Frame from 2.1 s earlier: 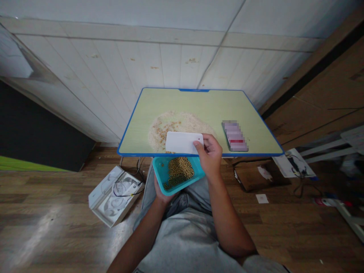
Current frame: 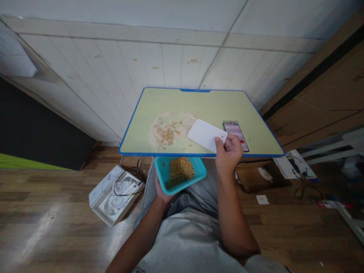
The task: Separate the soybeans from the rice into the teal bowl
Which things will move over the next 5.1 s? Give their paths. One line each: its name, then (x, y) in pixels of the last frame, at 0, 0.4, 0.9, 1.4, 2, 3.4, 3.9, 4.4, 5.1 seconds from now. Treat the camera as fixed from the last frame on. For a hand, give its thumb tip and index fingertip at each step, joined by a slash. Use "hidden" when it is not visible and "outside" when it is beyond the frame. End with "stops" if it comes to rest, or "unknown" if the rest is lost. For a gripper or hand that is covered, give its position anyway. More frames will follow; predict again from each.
white plastic card: (207, 136) (208, 137) (202, 140) (197, 143) (195, 142) (200, 130) (192, 128) (186, 130) (195, 135)
right hand: (216, 137)/(220, 138) (217, 138)/(221, 139) (212, 138)/(216, 140) (206, 140)/(211, 141) (204, 139)/(210, 142) (207, 132)/(213, 137) (199, 130)/(203, 132) (194, 130)/(198, 133) (204, 135)/(209, 138)

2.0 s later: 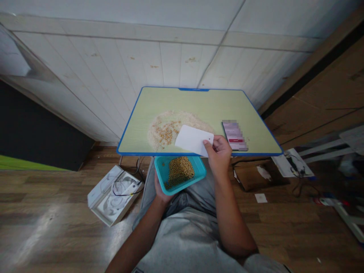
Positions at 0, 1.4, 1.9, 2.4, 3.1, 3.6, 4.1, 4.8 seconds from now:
white plastic card: (194, 141) (199, 129) (191, 127) (184, 129) (194, 134) (198, 137) (197, 137) (186, 132)
right hand: (203, 139)/(209, 141) (206, 132)/(212, 136) (198, 129)/(202, 131) (193, 129)/(196, 132) (202, 135)/(207, 138) (206, 137)/(212, 140) (205, 137)/(211, 142) (194, 133)/(199, 136)

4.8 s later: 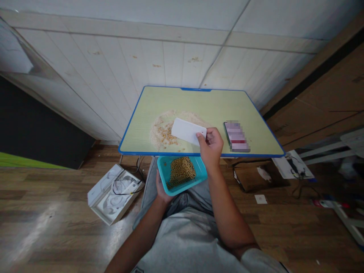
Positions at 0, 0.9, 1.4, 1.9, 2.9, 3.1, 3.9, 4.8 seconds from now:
white plastic card: (189, 132) (190, 140) (185, 142) (186, 142) (180, 142) (180, 143) (177, 143) (204, 132)
right hand: (197, 133)/(202, 136) (198, 139)/(204, 141) (194, 141)/(200, 143) (195, 141)/(201, 143) (188, 140)/(193, 143) (189, 141)/(194, 143) (186, 142)/(191, 146) (212, 134)/(218, 138)

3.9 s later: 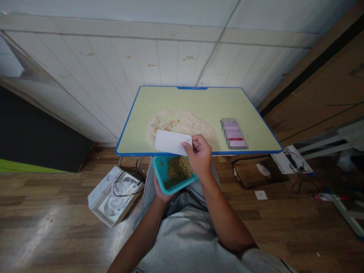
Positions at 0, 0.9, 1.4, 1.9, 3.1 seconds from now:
white plastic card: (173, 143) (200, 131) (197, 132) (200, 132) (193, 137)
right hand: (182, 141)/(188, 145) (208, 132)/(214, 136) (205, 135)/(210, 138) (208, 134)/(213, 139) (202, 138)/(207, 142)

